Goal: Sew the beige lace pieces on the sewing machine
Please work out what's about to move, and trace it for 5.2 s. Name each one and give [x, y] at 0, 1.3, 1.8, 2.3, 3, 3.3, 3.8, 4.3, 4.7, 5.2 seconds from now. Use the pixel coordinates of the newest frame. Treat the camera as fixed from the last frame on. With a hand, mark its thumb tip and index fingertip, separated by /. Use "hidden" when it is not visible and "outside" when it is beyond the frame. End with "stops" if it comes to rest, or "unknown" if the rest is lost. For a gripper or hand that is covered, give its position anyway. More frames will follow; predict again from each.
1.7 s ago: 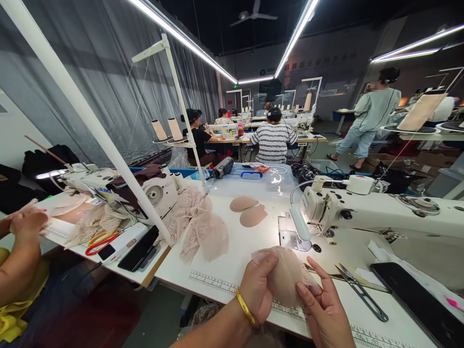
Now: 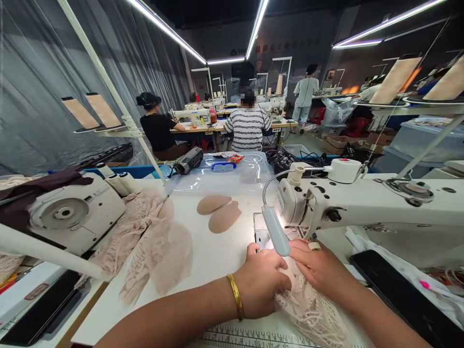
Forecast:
beige lace bra cup piece: [303, 300] [289, 277] [286, 270] [281, 258] [276, 253] [272, 247] [271, 250] [273, 251] stops
left hand: [283, 302]/[286, 300] [270, 274]/[264, 270] [260, 265]/[261, 268] [264, 259]/[267, 258] [259, 261]/[263, 257] [277, 277]/[264, 259] [267, 304]/[260, 270] [263, 273]/[266, 270] [262, 258]/[267, 260] [261, 262]/[267, 262]
right hand: [297, 256]/[287, 264] [299, 260]/[302, 279] unknown

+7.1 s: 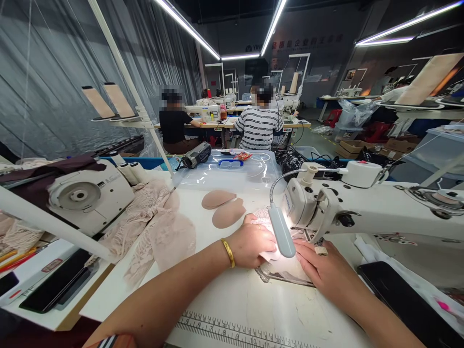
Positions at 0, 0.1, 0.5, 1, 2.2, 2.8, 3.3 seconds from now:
beige lace bra cup piece: [275, 246] [274, 246] [275, 246] [274, 246] [265, 233] [259, 228] [261, 231]
left hand: [262, 253]/[265, 256] [261, 253]/[266, 255] [263, 254]/[268, 255] [265, 256]/[268, 257] [273, 260]/[266, 262] [272, 266]/[268, 260] [210, 323]/[206, 292]
right hand: [303, 254]/[290, 254] [303, 253]/[292, 253] [304, 251]/[293, 244] [305, 252]/[297, 253] [297, 262]/[293, 270] [296, 261]/[287, 258] unknown

